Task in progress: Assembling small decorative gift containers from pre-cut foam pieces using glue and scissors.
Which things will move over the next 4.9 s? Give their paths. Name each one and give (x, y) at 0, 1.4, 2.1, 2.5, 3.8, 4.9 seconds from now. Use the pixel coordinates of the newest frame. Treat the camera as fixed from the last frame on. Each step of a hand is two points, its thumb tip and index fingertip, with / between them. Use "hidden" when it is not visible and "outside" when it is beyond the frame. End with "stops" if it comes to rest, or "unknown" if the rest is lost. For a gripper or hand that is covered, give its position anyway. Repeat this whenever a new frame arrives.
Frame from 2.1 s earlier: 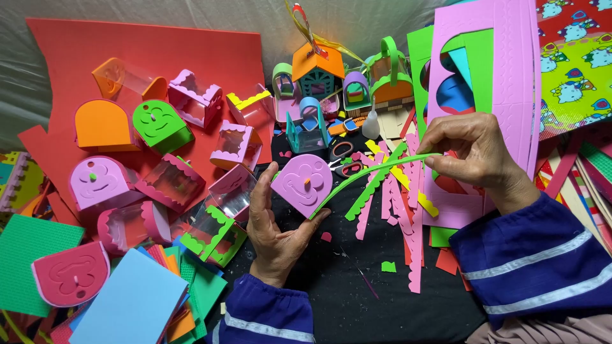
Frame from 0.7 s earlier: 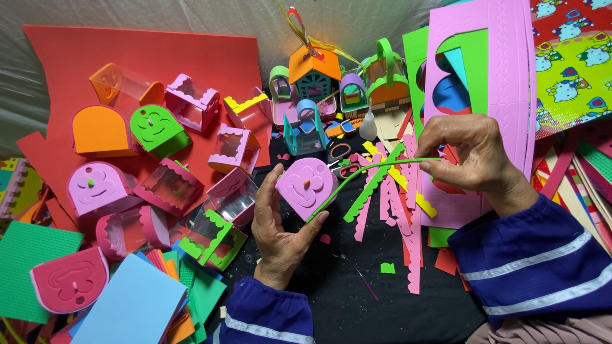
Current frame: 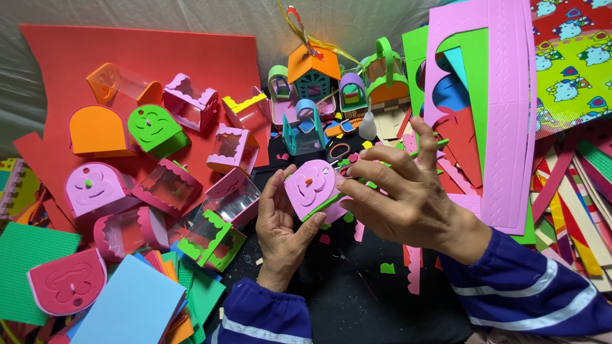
pink foam and clear plastic container: (313, 190) (322, 199) (324, 205) (324, 205) (310, 195) (315, 204)
green scalloped foam strip: (333, 199) (328, 220) (343, 218) (341, 221) (320, 161) (375, 207)
left hand: (323, 217)/(281, 173) (326, 224)/(299, 176) (339, 234)/(296, 175) (337, 230)/(297, 175) (321, 216)/(288, 174) (329, 220)/(319, 206)
right hand: (336, 199)/(342, 185) (343, 211)/(342, 213) (343, 218)/(339, 200) (358, 212)/(350, 216) (338, 224)/(327, 181) (391, 145)/(396, 109)

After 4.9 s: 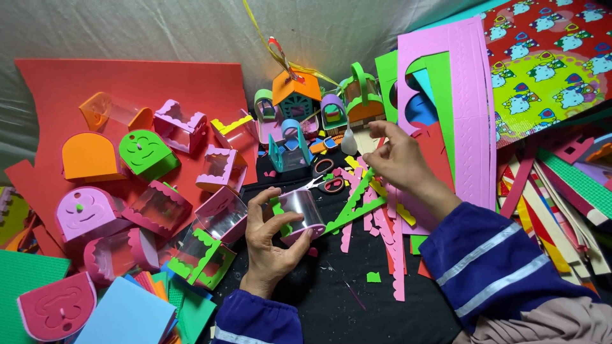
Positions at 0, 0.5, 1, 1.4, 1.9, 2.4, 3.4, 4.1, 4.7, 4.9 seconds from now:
pink foam and clear plastic container: (297, 215) (299, 215) (284, 206) (285, 204) (287, 206) (291, 207) stops
green scalloped foam strip: (354, 215) (351, 215) (336, 208) (329, 206) (328, 212) (327, 214) (329, 212) stops
small white glue bottle: (349, 142) (347, 140) (368, 202) (366, 203) (358, 205) (350, 208) (353, 209) (352, 208) (356, 206) (362, 202)
left hand: (312, 230)/(302, 217) (312, 235)/(289, 189) (296, 222)/(260, 180) (286, 215)/(261, 180) (293, 220)/(267, 184) (297, 221)/(272, 184) stops
right hand: (368, 156)/(371, 123) (348, 147)/(348, 136) (378, 204)/(360, 192) (371, 209)/(351, 203) (366, 209)/(349, 203) (360, 214)/(346, 208) (356, 211)/(348, 209) (355, 214)/(346, 210) (358, 211)/(348, 207) (364, 208)/(356, 205)

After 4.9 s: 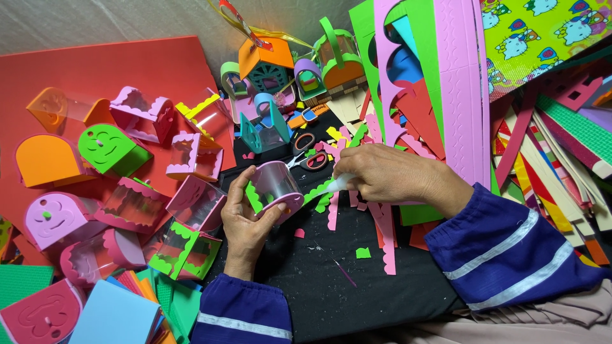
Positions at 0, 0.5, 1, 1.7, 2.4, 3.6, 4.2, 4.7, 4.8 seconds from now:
green scalloped foam strip: (318, 191) (332, 183) (326, 186) (327, 186) (331, 183) stops
small white glue bottle: (340, 183) (370, 160) (355, 174) (354, 174) (369, 162) (382, 152) stops
right hand: (347, 186)/(339, 183) (375, 161)/(369, 158) (358, 177)/(354, 175) (355, 175)/(352, 173) (373, 163)/(368, 160) (384, 154)/(380, 153) (381, 160)/(376, 157) stops

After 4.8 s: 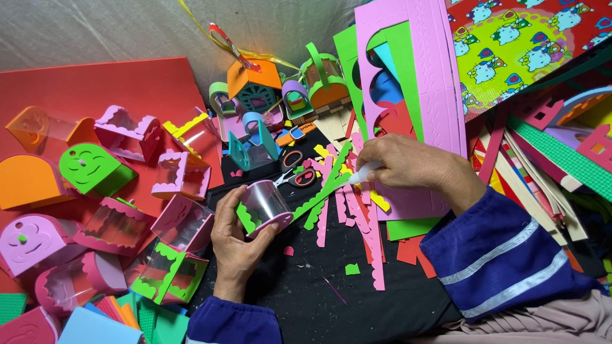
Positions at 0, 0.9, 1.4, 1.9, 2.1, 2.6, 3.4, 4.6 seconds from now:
small white glue bottle: (364, 172) (376, 163) (378, 163) (379, 163) (379, 163) (371, 146) (313, 127) (305, 132)
left hand: (277, 226)/(243, 188) (271, 225)/(238, 188) (272, 225)/(238, 189) (272, 225)/(238, 188) (272, 225)/(238, 188) (273, 224)/(239, 188) (278, 227)/(244, 189) (254, 226)/(223, 188)
right hand: (365, 176)/(363, 174) (375, 167)/(372, 164) (376, 168)/(372, 165) (379, 167)/(375, 164) (379, 169)/(374, 166) (373, 149)/(361, 137) (318, 138)/(315, 127) (362, 181)/(346, 163)

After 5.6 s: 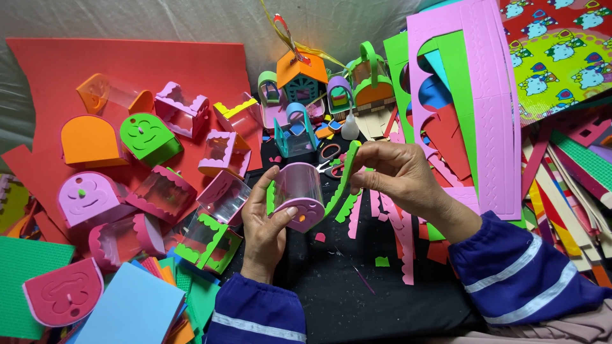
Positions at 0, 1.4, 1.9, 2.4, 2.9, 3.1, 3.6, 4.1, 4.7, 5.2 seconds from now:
pink foam and clear plastic container: (297, 195) (297, 193) (299, 193) (297, 194) (296, 195) (297, 196) (292, 203) (291, 203) (297, 208) (301, 217)
green scalloped foam strip: (343, 183) (320, 172) (327, 169) (305, 166) (299, 170) (298, 172) (294, 181) (292, 189) (293, 201) (296, 224)
left hand: (295, 211)/(274, 169) (280, 197)/(278, 169) (287, 202)/(281, 169) (289, 204)/(279, 168) (290, 206)/(278, 168) (292, 208)/(277, 167) (288, 214)/(276, 167) (306, 221)/(277, 169) (320, 237)/(293, 169) (318, 265)/(297, 168)
right hand: (352, 178)/(348, 164) (323, 203)/(320, 171) (325, 207)/(329, 180) (324, 206)/(320, 191) (324, 207)/(318, 196) (323, 210)/(317, 200) (318, 218)/(309, 205) (317, 221)/(309, 210) (322, 234)/(308, 218) (319, 254)/(299, 236)

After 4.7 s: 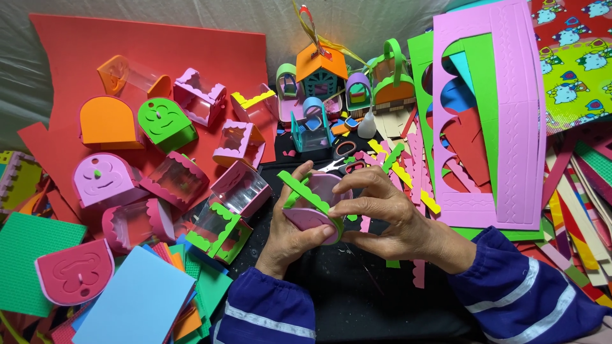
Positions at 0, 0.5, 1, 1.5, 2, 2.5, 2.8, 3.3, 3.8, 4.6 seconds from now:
green scalloped foam strip: (311, 197) (313, 220) (315, 221) (320, 215) (313, 219) (311, 219) (312, 221) (323, 219) (328, 196) (334, 189)
left hand: (336, 235)/(311, 165) (334, 263)/(316, 164) (332, 260)/(316, 165) (333, 258)/(310, 159) (333, 257)/(314, 163) (334, 245)/(316, 163) (330, 247)/(325, 166) (340, 233)/(315, 181) (321, 208)/(326, 186) (311, 191)/(326, 181)
right hand: (339, 232)/(327, 215) (335, 252)/(318, 233) (335, 251)/(316, 228) (335, 241)/(333, 212) (333, 244)/(316, 222) (335, 241)/(318, 223) (341, 237)/(314, 225) (333, 237)/(321, 207) (337, 243)/(328, 192) (334, 233)/(330, 183)

